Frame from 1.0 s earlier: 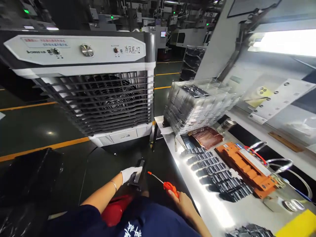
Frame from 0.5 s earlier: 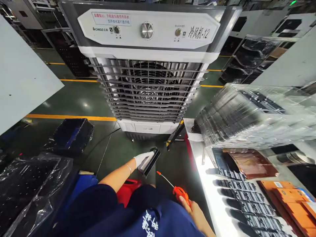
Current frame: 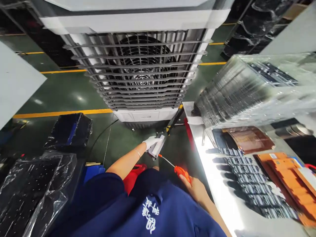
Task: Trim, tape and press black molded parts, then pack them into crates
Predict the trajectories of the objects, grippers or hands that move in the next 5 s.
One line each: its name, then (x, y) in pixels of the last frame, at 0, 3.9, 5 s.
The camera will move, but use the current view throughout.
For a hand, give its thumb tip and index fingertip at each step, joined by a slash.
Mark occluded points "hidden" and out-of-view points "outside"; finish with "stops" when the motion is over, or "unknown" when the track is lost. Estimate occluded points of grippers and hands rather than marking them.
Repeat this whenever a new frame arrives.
orange air blow gun: (182, 173) hidden (190, 177)
black molded part: (157, 146) hidden outside
black molded part: hidden (153, 154) (159, 147)
left hand: (162, 140)/(161, 140) (155, 152)/(152, 153) (164, 142)/(163, 149)

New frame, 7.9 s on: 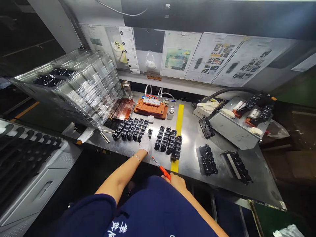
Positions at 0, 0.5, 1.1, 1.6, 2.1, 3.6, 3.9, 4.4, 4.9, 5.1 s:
orange air blow gun: (165, 173) (149, 179) (101, 193) (92, 199) (93, 201) (159, 173) (161, 174) (145, 173) (100, 195) (96, 193)
black molded part: (149, 136) (121, 181) (76, 197) (64, 206) (76, 192) hidden (154, 137) stops
black molded part: (143, 130) (143, 130) (143, 130) (143, 130) (143, 130) (143, 130) (144, 127) (119, 170) (91, 193) (77, 204)
left hand: (151, 141)/(148, 136) (122, 177)/(122, 173) (72, 205)/(76, 198) (60, 197)/(65, 196) (70, 186)/(71, 185) unknown
right hand: (163, 175)/(168, 180) (147, 183)/(155, 186) (97, 199)/(114, 197) (85, 208)/(105, 202) (86, 209)/(105, 203) (157, 176)/(164, 180) (159, 177)/(165, 182) (142, 178)/(151, 180) (94, 201)/(113, 195) (91, 200)/(108, 195)

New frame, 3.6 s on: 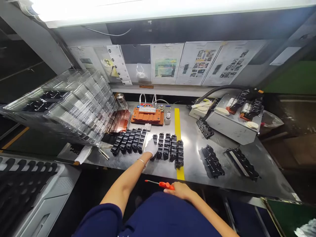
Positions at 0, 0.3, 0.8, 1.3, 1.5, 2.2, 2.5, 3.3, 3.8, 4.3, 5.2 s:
orange air blow gun: (166, 186) (168, 186) (151, 188) (104, 225) (100, 222) (97, 228) (107, 206) (150, 192) (161, 180) (166, 183) (113, 214)
black molded part: (142, 140) (143, 137) (123, 188) (95, 220) (80, 236) (78, 219) (83, 222) (119, 189) (148, 142) (150, 145) (150, 145)
black molded part: (136, 140) (136, 140) (136, 140) (136, 140) (136, 140) (136, 140) (136, 140) (136, 140) (136, 140) (139, 136) (103, 191)
right hand: (164, 190)/(172, 193) (166, 191)/(173, 195) (148, 195)/(159, 195) (98, 233)/(119, 221) (94, 232)/(114, 222) outside/(111, 227) (100, 216)/(118, 211) (148, 198)/(158, 197) (160, 184)/(166, 186) (166, 188)/(171, 190) (111, 222)/(126, 214)

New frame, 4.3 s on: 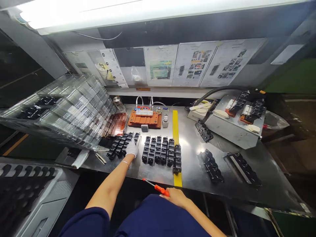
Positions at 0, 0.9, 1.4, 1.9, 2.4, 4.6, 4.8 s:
orange air blow gun: (161, 190) (104, 223) (89, 236) (95, 232) (104, 213) (117, 208) (104, 211)
black molded part: (136, 140) (99, 197) outside (76, 220) (81, 221) (141, 148) (141, 148)
right hand: (161, 196)/(166, 198) (101, 232)/(119, 224) outside outside/(108, 232) (97, 224)/(116, 216) (116, 216)/(127, 210) (101, 220)/(114, 211)

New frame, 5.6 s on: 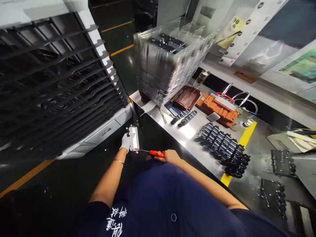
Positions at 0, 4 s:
black molded part: (187, 118) (130, 144)
left hand: (134, 134)/(132, 134) (127, 140)/(125, 141)

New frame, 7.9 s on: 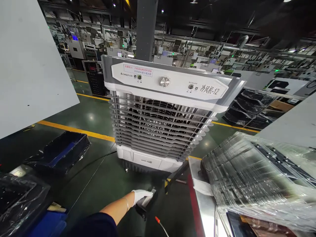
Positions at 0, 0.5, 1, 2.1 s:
black molded part: (146, 201) (152, 198) (173, 205) outside
left hand: (155, 196)/(152, 199) (153, 203)/(153, 197) (174, 199)/(169, 196) outside

